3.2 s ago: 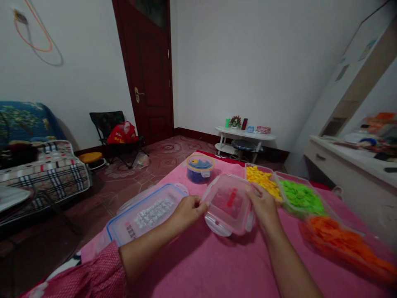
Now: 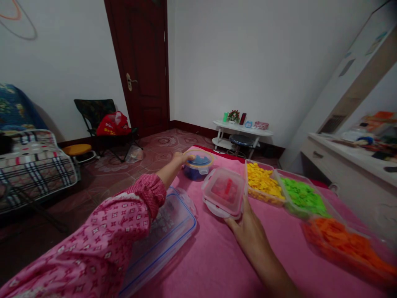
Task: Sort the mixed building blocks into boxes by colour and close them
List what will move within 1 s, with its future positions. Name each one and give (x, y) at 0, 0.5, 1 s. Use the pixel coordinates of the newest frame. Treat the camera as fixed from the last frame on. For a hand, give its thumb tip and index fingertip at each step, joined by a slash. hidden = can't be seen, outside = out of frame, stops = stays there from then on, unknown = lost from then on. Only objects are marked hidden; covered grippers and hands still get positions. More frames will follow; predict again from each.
large clear lid with blue seal: (160, 234) (160, 234) (136, 243)

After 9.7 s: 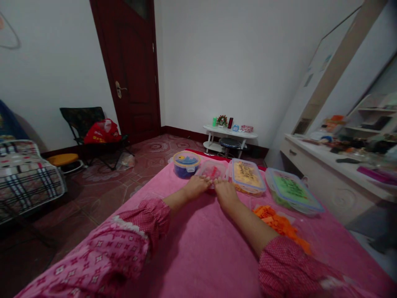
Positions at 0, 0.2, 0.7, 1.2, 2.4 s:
plain transparent lid: hidden hidden (125, 230) (171, 210) (282, 221)
left hand: (209, 186)/(213, 184) (206, 194)/(210, 184) (135, 200)/(141, 195) (156, 211)/(165, 188) (256, 200)/(252, 194)
right hand: (220, 186)/(216, 184) (214, 188)/(212, 182) (137, 250)/(142, 208) (171, 211)/(171, 207) (299, 213)/(297, 212)

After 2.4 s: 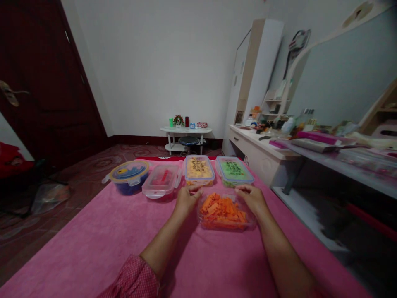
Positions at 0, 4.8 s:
plain transparent lid: (223, 203) (218, 214)
left hand: (203, 191)/(201, 186) outside

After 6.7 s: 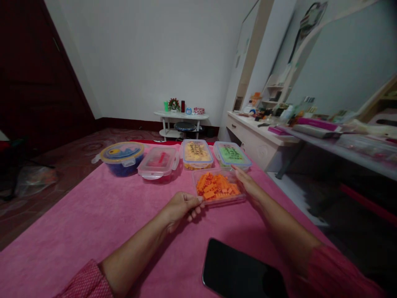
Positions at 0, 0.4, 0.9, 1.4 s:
left hand: (206, 196)/(204, 207) (195, 184)/(196, 196) (182, 182)/(185, 190) (169, 189)/(183, 191)
right hand: (235, 171)/(231, 166) (242, 176)/(238, 175) unknown

